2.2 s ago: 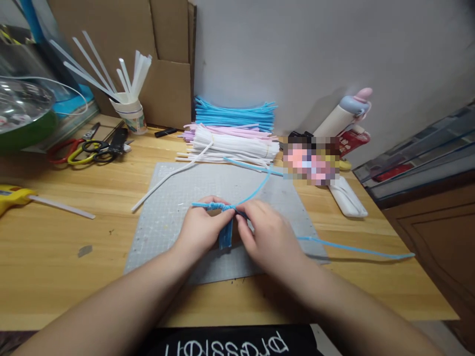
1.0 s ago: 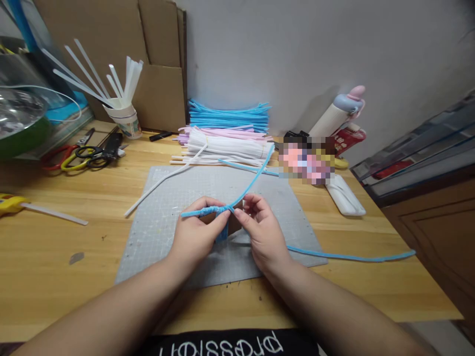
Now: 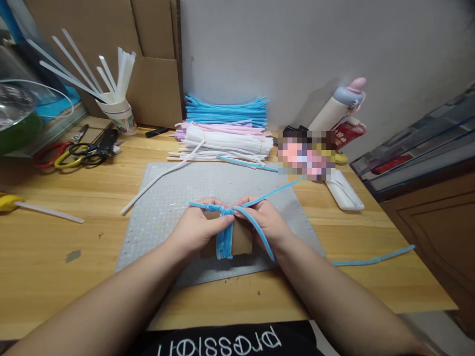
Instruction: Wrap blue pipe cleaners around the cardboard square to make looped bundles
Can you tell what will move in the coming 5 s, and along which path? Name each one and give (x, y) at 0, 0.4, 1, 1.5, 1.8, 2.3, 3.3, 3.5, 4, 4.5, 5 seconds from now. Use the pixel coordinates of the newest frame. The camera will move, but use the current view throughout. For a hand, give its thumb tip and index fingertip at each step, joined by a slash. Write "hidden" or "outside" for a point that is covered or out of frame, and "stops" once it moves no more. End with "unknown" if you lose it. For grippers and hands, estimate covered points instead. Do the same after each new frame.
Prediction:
brown cardboard square: (235, 237) (232, 228) (228, 222) (226, 223) (228, 223) (231, 226) (229, 228) (229, 230) (231, 255) (230, 265) (229, 252)
looped blue pipe cleaner bundle: (225, 233) (221, 226) (220, 222) (220, 223) (220, 223) (222, 224) (219, 226) (218, 228) (218, 249) (215, 257) (215, 248)
left hand: (236, 217)/(228, 216) (230, 208)/(222, 208) (228, 206)/(219, 207) (228, 204)/(221, 200) (228, 204)/(221, 200) (233, 208)/(226, 205) (231, 207)/(226, 205) (231, 209)/(228, 208) (240, 234)/(239, 232) (239, 238)/(236, 235) (236, 229)/(232, 228)
right hand: (231, 213)/(236, 211) (240, 204)/(243, 200) (236, 209)/(232, 208) (232, 212)/(221, 207) (233, 211)/(230, 210) (232, 213)/(234, 203) (234, 211)/(236, 211) (235, 211)/(232, 208) (246, 227)/(243, 233) (242, 228)/(246, 227) (252, 237)/(242, 237)

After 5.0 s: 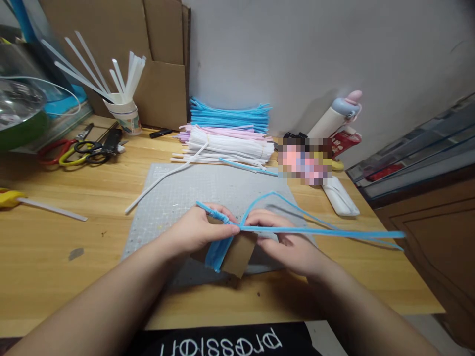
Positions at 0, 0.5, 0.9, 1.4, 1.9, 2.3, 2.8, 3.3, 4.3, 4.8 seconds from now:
brown cardboard square: (233, 251) (230, 235) (235, 242) (240, 210) (232, 237) (232, 230) (231, 231) (236, 213) (237, 204) (237, 205)
looped blue pipe cleaner bundle: (220, 247) (218, 231) (222, 238) (238, 207) (229, 233) (223, 229) (225, 231) (235, 211) (231, 200) (229, 200)
left hand: (241, 230)/(236, 228) (237, 219)/(228, 220) (239, 215)/(229, 219) (226, 199)/(214, 190) (237, 211)/(231, 207) (235, 208)/(228, 205) (235, 207)/(226, 207) (233, 199)/(233, 202) (242, 223)/(243, 210) (241, 222)/(238, 214)
right hand: (256, 238)/(246, 237) (240, 214)/(241, 218) (241, 214)/(240, 216) (256, 196)/(257, 197) (240, 210)/(242, 211) (238, 213)/(239, 218) (241, 210)/(243, 217) (251, 199)/(251, 205) (242, 206)/(244, 199) (243, 206)/(244, 199)

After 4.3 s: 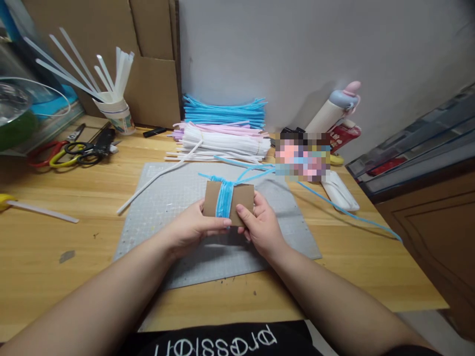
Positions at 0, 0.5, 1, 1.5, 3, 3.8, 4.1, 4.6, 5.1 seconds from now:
brown cardboard square: (230, 203) (230, 203) (222, 222) (224, 233) (227, 211) (232, 216) (233, 216) (237, 208) (234, 200)
looped blue pipe cleaner bundle: (224, 199) (221, 198) (212, 224) (214, 231) (210, 214) (213, 221) (212, 221) (215, 208) (209, 197)
left hand: (234, 222)/(236, 209) (234, 221)/(231, 213) (223, 203)/(220, 201) (228, 209)/(220, 210) (226, 204)/(225, 203) (222, 202)/(213, 203) (221, 202)/(212, 205) (226, 205)/(227, 202) (228, 214)/(225, 212)
right hand: (234, 205)/(237, 197) (235, 205)/(237, 197) (227, 217)/(224, 208) (232, 213)/(230, 212) (232, 212)/(230, 208) (236, 204)/(231, 205) (237, 202)/(231, 203) (244, 196)/(239, 198) (237, 203)/(238, 199)

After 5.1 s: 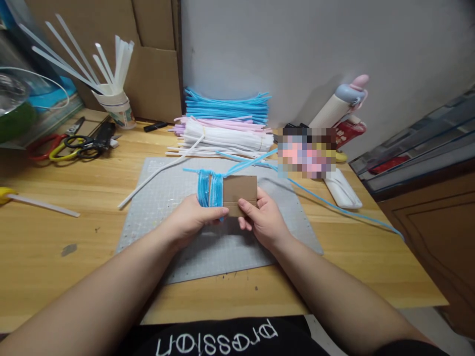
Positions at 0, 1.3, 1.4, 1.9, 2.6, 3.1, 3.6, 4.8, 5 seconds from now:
brown cardboard square: (236, 196) (236, 222) (236, 222) (241, 206) (241, 196) hidden hidden hidden hidden
looped blue pipe cleaner bundle: (211, 192) (211, 223) (211, 223) (213, 199) (204, 188) (234, 211) (239, 209) (232, 210) (233, 211)
left hand: (231, 209)/(227, 208) (227, 201)/(217, 204) (226, 201)/(216, 203) (232, 209)/(233, 201) (222, 195)/(216, 199) (245, 224)/(242, 223) (238, 211)/(238, 224) (233, 218)/(233, 220) (236, 219)/(234, 221)
right hand: (239, 199)/(240, 195) (241, 201)/(242, 206) (242, 200)/(243, 205) (249, 190)/(249, 193) (248, 191)/(248, 188) (235, 203)/(223, 210) (238, 202)/(230, 210) (231, 212)/(233, 208) (233, 207)/(232, 205)

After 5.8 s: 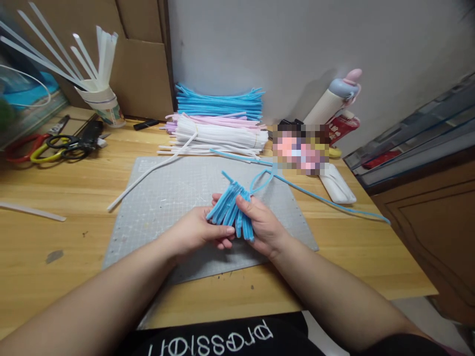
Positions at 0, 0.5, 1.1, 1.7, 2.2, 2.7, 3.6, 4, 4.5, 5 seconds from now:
looped blue pipe cleaner bundle: (232, 209) (234, 207) (232, 208) (233, 208) (220, 227) (219, 232) (221, 222) (221, 231) stops
left hand: (239, 229)/(231, 230) (232, 211)/(226, 226) (239, 230)/(231, 234) (233, 218)/(222, 206) (221, 202)/(214, 204) (221, 213)/(219, 218) (224, 213)/(222, 206) (222, 205)/(219, 208) (225, 211)/(222, 215) (224, 211)/(219, 215)
right hand: (233, 196)/(223, 192) (233, 194)/(222, 194) (234, 192)/(222, 196) (232, 197)/(220, 200) (214, 241)/(203, 234) (215, 242)/(210, 245) (220, 219)/(221, 211) (225, 213)/(223, 216) (226, 212)/(225, 216) (221, 217)/(222, 215)

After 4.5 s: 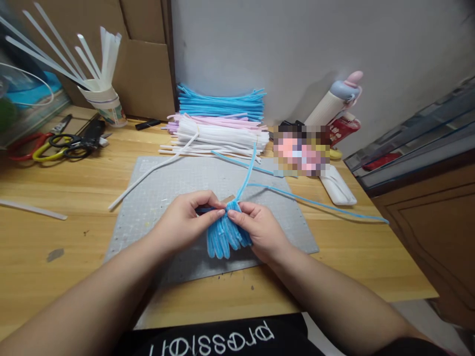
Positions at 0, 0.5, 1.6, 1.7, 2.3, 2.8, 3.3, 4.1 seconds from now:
looped blue pipe cleaner bundle: (225, 232) (222, 233) (235, 234) (234, 232) (220, 237) (219, 234) (221, 217) (218, 204)
left hand: (226, 212)/(223, 215) (225, 211)/(220, 215) (225, 206)/(225, 205) (224, 204)/(224, 204) (229, 209)/(223, 209) (229, 209)/(222, 210) (226, 206)/(220, 206) (227, 189)/(226, 187)
right hand: (227, 212)/(226, 216) (222, 217)/(223, 215) (239, 202)/(236, 211) (238, 204)/(236, 210) (228, 212)/(230, 217) (227, 213)/(229, 216) (242, 197)/(239, 200) (209, 208)/(211, 188)

